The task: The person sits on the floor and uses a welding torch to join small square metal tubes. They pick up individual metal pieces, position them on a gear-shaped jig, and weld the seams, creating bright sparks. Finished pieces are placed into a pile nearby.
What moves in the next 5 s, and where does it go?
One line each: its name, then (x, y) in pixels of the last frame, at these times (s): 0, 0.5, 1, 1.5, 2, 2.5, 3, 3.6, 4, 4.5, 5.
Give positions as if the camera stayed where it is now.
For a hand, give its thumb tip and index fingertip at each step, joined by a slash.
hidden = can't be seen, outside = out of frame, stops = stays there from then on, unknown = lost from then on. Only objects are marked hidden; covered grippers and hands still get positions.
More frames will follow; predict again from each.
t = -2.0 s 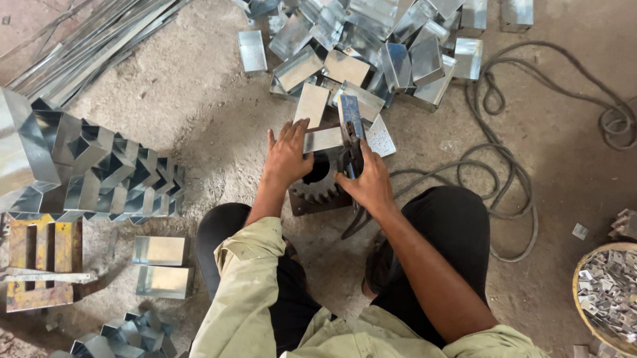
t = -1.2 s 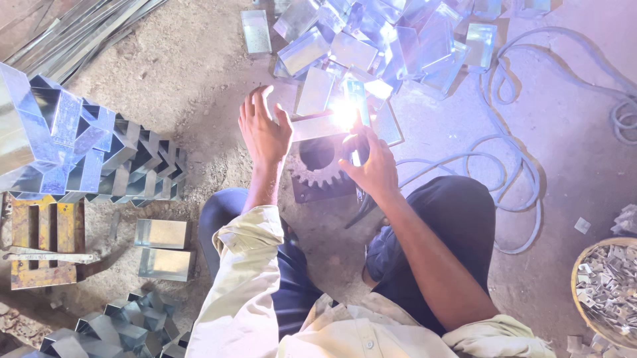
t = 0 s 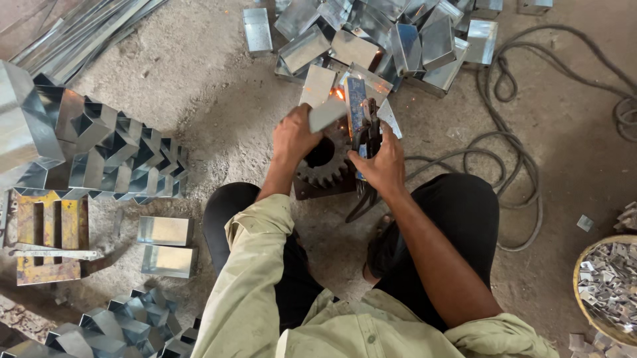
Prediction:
black welding electrode holder: (371, 131) (359, 139) (359, 135) (357, 136) (369, 129) (383, 131) (402, 143) (430, 131) (429, 132) (467, 128) (429, 107)
rectangular sheet metal box: (326, 114) (307, 115) (308, 113) (306, 112) (310, 114) (306, 134) (320, 129) stops
left hand: (319, 130)/(308, 112) (305, 118)/(302, 115) (307, 117)/(309, 119) (309, 115)/(311, 118) (309, 115)/(309, 115) (323, 136)/(325, 132) (353, 169)/(358, 159) (354, 193)/(349, 194) (358, 225)/(360, 222) (389, 257)/(404, 257) (351, 211)/(355, 201)
right hand: (351, 153)/(381, 122) (342, 164)/(373, 127) (342, 162)/(370, 124) (341, 159)/(362, 124) (349, 149)/(378, 116) (365, 144)/(387, 120) (399, 138)/(400, 140) (426, 141)/(425, 122) (428, 142)/(426, 123) (468, 125)/(454, 113) (400, 122)/(414, 120)

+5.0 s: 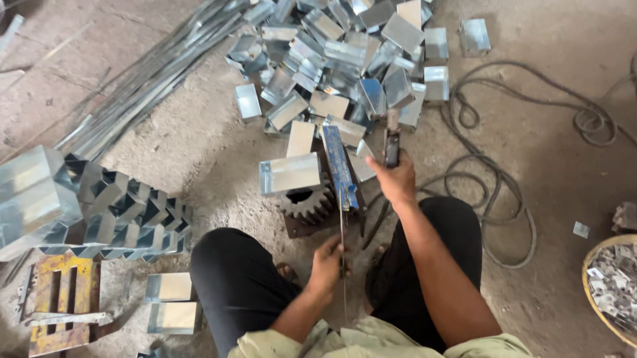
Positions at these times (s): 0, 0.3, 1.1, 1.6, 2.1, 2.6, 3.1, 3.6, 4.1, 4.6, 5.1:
black welding electrode holder: (392, 144) (359, 172) (358, 165) (365, 157) (367, 155) (369, 156) (402, 155) (421, 152) (419, 157) (430, 159) (429, 163)
rectangular sheet metal box: (291, 174) (291, 174) (291, 174) (291, 174) (291, 174) (291, 174) (305, 170) (298, 167) (298, 166) (297, 160) (295, 161)
thin welding rod: (343, 264) (333, 231) (295, 154) (288, 154) (274, 155) (287, 149) (339, 109) (369, 119) (362, 122) (361, 130) (358, 135)
left hand: (340, 246)/(344, 237) (338, 197)/(343, 185) (303, 156)/(305, 146) (298, 153)/(302, 143) (292, 156)/(298, 142) (290, 144)/(290, 138) (300, 165)/(300, 155) (305, 177)/(307, 170) (287, 160)/(293, 154) (286, 157)/(289, 148) (256, 145)/(258, 139)
right hand: (369, 160)/(383, 157) (360, 190)/(371, 173) (356, 171)/(348, 166) (362, 169)/(355, 163) (360, 174)/(363, 171) (360, 175)/(360, 170) (385, 167)/(397, 155) (398, 173)/(430, 140) (398, 178)/(432, 140) (414, 187)/(441, 144) (414, 188)/(438, 146)

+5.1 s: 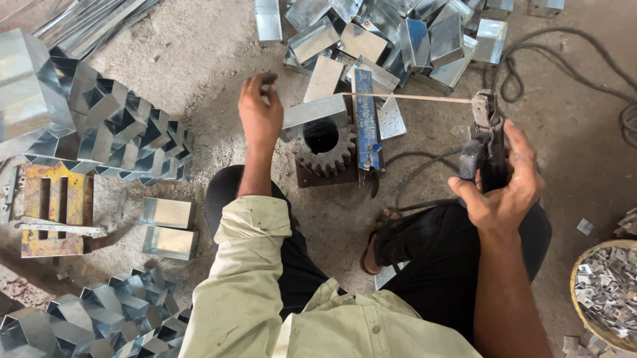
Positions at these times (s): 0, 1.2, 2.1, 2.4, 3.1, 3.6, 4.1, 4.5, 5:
black welding electrode holder: (487, 147) (517, 135) (492, 144) (492, 143) (471, 159) (473, 157) stops
thin welding rod: (405, 96) (439, 84) (414, 96) (414, 95) (407, 104) (398, 103) stops
right hand: (459, 173)/(505, 128) (491, 163)/(541, 119) (464, 172)/(513, 129) (464, 171)/(514, 127) (448, 184)/(496, 140) (441, 185)/(493, 140) (443, 185)/(497, 142) (443, 184)/(494, 137) (443, 181)/(495, 136)

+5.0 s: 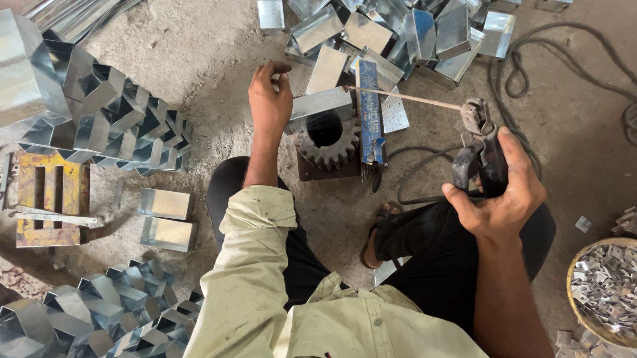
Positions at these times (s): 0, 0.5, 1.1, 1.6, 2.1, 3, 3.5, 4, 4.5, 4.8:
black welding electrode holder: (483, 153) (481, 151) (498, 148) (494, 146) (519, 131) (492, 145) (516, 135) (460, 164) stops
thin welding rod: (405, 97) (405, 98) (424, 91) (418, 94) (443, 85) (418, 94) (435, 88) (395, 107) (405, 104) (401, 105)
right hand: (449, 179)/(504, 134) (451, 178)/(503, 135) (470, 174)/(523, 130) (465, 172)/(514, 132) (498, 160)/(542, 119) (465, 171)/(515, 130) (494, 162)/(538, 121) (433, 192)/(485, 148) (435, 192)/(496, 149) (434, 191)/(490, 148)

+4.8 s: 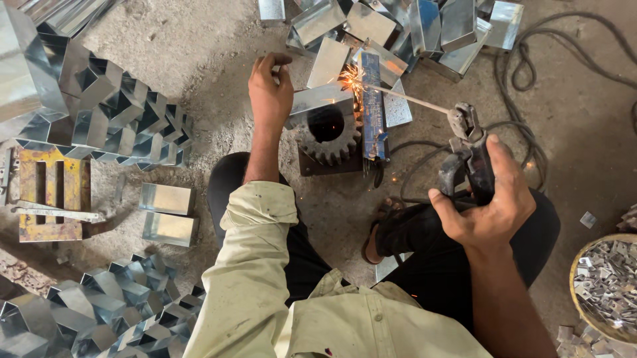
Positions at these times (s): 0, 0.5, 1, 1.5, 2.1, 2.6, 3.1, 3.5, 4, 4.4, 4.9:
black welding electrode holder: (469, 155) (469, 156) (468, 155) (476, 154) (504, 135) (494, 156) (479, 165) (469, 164) stops
rectangular sheet metal box: (321, 99) (321, 99) (321, 99) (321, 99) (320, 100) (302, 87) (303, 89) stops
thin welding rod: (403, 96) (406, 98) (407, 99) (408, 94) (442, 64) (427, 62) (407, 95) (401, 102) (406, 98) (405, 102) (409, 104)
left hand: (281, 68)/(286, 60) (283, 69)/(286, 59) (286, 65)/(289, 60) (283, 69)/(288, 60) (311, 109)/(309, 90) (301, 92)/(291, 81) (303, 92)/(300, 90) (306, 92)/(305, 94) stops
right hand: (436, 185)/(495, 140) (439, 184)/(495, 139) (439, 183)/(493, 140) (441, 184)/(502, 141) (459, 160)/(532, 122) (450, 179)/(527, 144) (443, 190)/(507, 147) (437, 191)/(495, 147) (440, 190)/(500, 147) (436, 191)/(495, 146) (437, 188)/(494, 144)

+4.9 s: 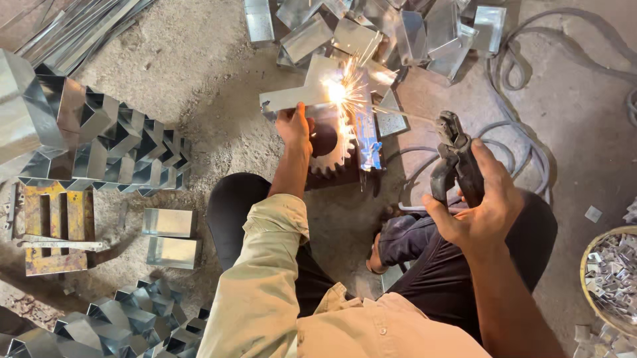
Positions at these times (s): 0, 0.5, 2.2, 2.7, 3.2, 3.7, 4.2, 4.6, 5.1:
black welding electrode holder: (458, 161) (470, 158) hidden hidden (475, 159) (488, 159) (469, 150) (449, 152) (461, 163)
thin welding rod: (392, 110) (399, 96) hidden (374, 38) (369, 41) (412, 45) (402, 87) (389, 100) (389, 108)
rectangular sheet metal box: (173, 252) (173, 252) (161, 257) (171, 265) (230, 267) (236, 270) (209, 144) (294, 117) (296, 113)
rectangular sheet metal box: (168, 222) (168, 222) (168, 222) (170, 236) (235, 240) (246, 238) hidden hidden hidden
left hand: (300, 104)/(300, 104) (299, 101)/(298, 101) (218, 248)/(189, 241) (214, 246)/(198, 247) (255, 262)/(247, 258) (227, 271)/(224, 274) (205, 134)/(199, 116) (290, 109)/(294, 94) (284, 116)/(292, 103)
right hand: (427, 190)/(478, 143) (434, 189)/(494, 144) unknown

